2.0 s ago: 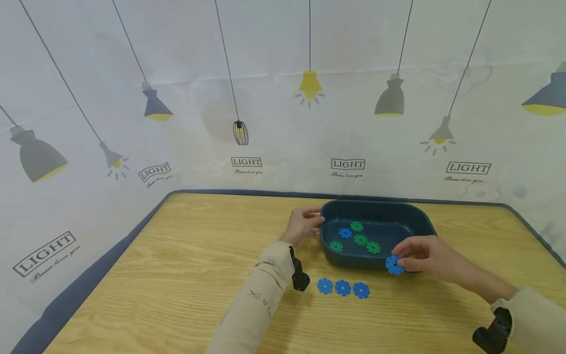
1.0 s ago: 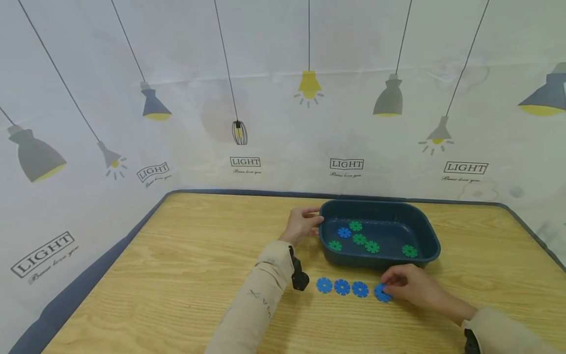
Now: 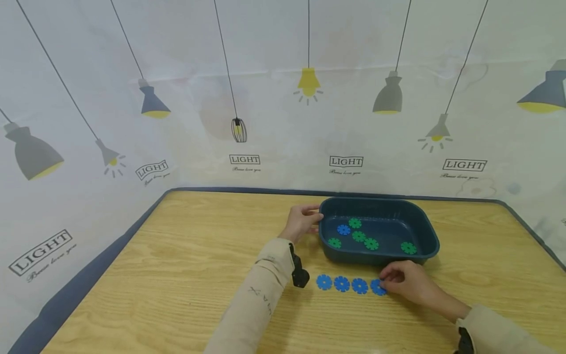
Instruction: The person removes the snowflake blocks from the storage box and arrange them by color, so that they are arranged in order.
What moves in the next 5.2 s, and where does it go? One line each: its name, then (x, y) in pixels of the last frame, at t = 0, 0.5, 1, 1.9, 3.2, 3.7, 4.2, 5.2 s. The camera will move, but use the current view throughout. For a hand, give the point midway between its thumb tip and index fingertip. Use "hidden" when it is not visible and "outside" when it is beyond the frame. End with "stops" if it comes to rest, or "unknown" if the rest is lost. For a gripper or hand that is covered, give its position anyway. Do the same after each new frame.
right hand: (375, 278) (379, 267) (364, 235) (340, 218) (340, 223) (339, 227) (339, 230) (341, 225)

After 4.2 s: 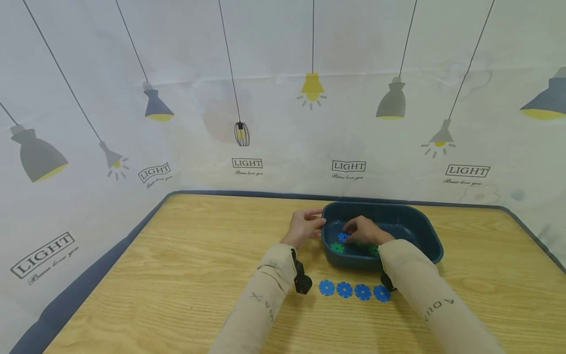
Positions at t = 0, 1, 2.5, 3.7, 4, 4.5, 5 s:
blue snowflake block: (343, 237) (345, 237) (392, 261) (404, 294) stops
right hand: (341, 234) (343, 230) (388, 253) (396, 283) (394, 285) (396, 281) (403, 270)

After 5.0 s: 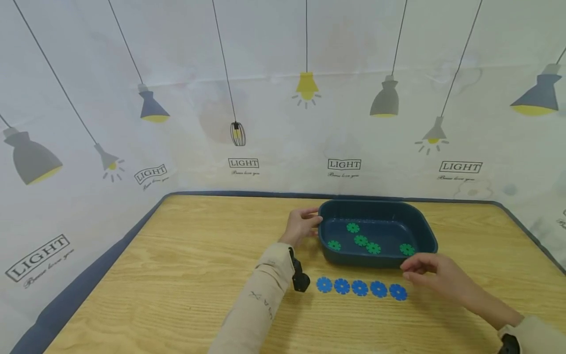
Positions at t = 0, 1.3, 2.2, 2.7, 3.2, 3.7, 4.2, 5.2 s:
green snowflake block: (373, 249) (373, 249) (372, 247) (373, 247) (376, 245) (375, 240) (368, 235) (340, 296)
right hand: (398, 265) (368, 230) (368, 243) (370, 245) (372, 243) (372, 234) (366, 228) (336, 284)

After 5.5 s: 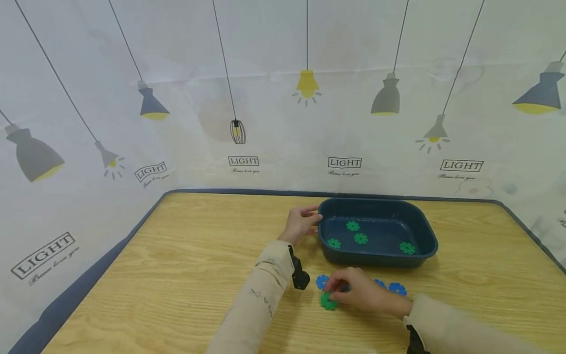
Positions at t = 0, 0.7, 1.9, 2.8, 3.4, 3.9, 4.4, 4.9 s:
right hand: (326, 288) (321, 290) (340, 248) (354, 230) (355, 234) stops

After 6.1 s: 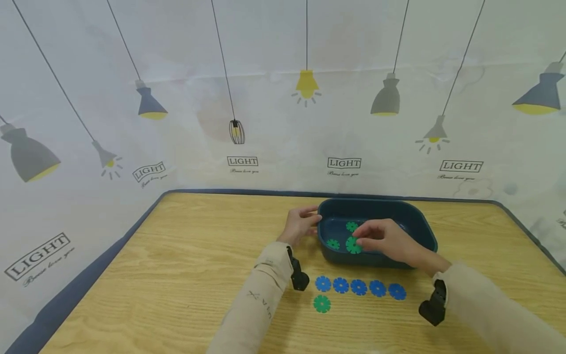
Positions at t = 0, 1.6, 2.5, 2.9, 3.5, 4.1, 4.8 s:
green snowflake block: (354, 245) (343, 304) stops
right hand: (352, 237) (342, 292) (341, 292) (346, 277) (372, 235) (381, 228) (383, 232)

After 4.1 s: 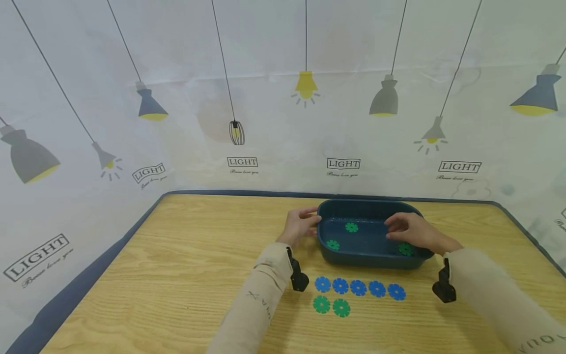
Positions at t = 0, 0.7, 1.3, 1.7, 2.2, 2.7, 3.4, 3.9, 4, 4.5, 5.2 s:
green snowflake block: (406, 249) (405, 249) (393, 247) (378, 243) (371, 244) (370, 245) (370, 245) (372, 238) (373, 237) (377, 238) (372, 268)
right hand: (380, 228) (382, 233) (381, 237) (373, 237) (368, 240) (367, 243) (369, 240) (371, 231) (372, 229) (374, 232) (369, 259)

